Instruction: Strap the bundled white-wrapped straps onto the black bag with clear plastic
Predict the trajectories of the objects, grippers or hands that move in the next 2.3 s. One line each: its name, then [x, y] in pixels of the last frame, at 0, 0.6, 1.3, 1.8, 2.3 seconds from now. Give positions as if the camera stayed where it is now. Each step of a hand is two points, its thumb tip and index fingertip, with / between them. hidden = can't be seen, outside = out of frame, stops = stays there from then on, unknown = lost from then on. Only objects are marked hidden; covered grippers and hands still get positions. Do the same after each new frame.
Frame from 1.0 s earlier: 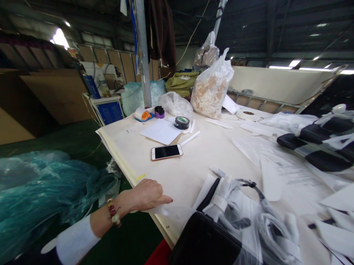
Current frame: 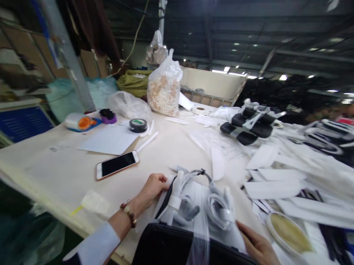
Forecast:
black bag with white-wrapped straps: [196, 225] [193, 219] [194, 233] [193, 241] [190, 242]
clear plastic strip: [98, 205] [98, 205] [98, 205] [173, 240] outside
left hand: [170, 188]/[169, 186] [173, 178]/[171, 181] [165, 178]/[165, 177] outside/[150, 224] outside/[153, 229]
right hand: [238, 233]/[231, 226] [231, 209]/[224, 211] [241, 231]/[232, 225] unknown

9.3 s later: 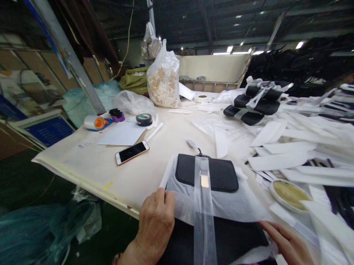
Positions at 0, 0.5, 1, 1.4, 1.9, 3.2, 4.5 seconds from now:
black bag with white-wrapped straps: [206, 206] [206, 207] [205, 197] stops
clear plastic strip: [254, 254] [246, 188] [185, 209] [172, 204] [177, 204] [154, 201] [170, 201]
left hand: [158, 204]/[168, 208] [157, 205]/[168, 208] [166, 194]/[168, 204] [162, 190]/[162, 202] [171, 198]/[168, 206] [150, 189]/[151, 195] [178, 213]/[188, 216]

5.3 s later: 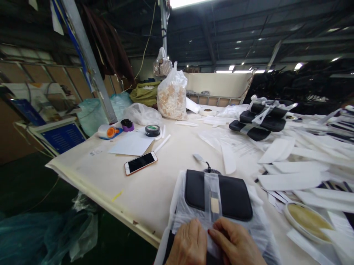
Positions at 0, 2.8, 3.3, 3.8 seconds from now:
clear plastic strip: [205, 222] hidden hidden [217, 235]
piece of clear tape: hidden outside outside [229, 243]
right hand: [209, 227]/[216, 241] outside outside [236, 247]/outside

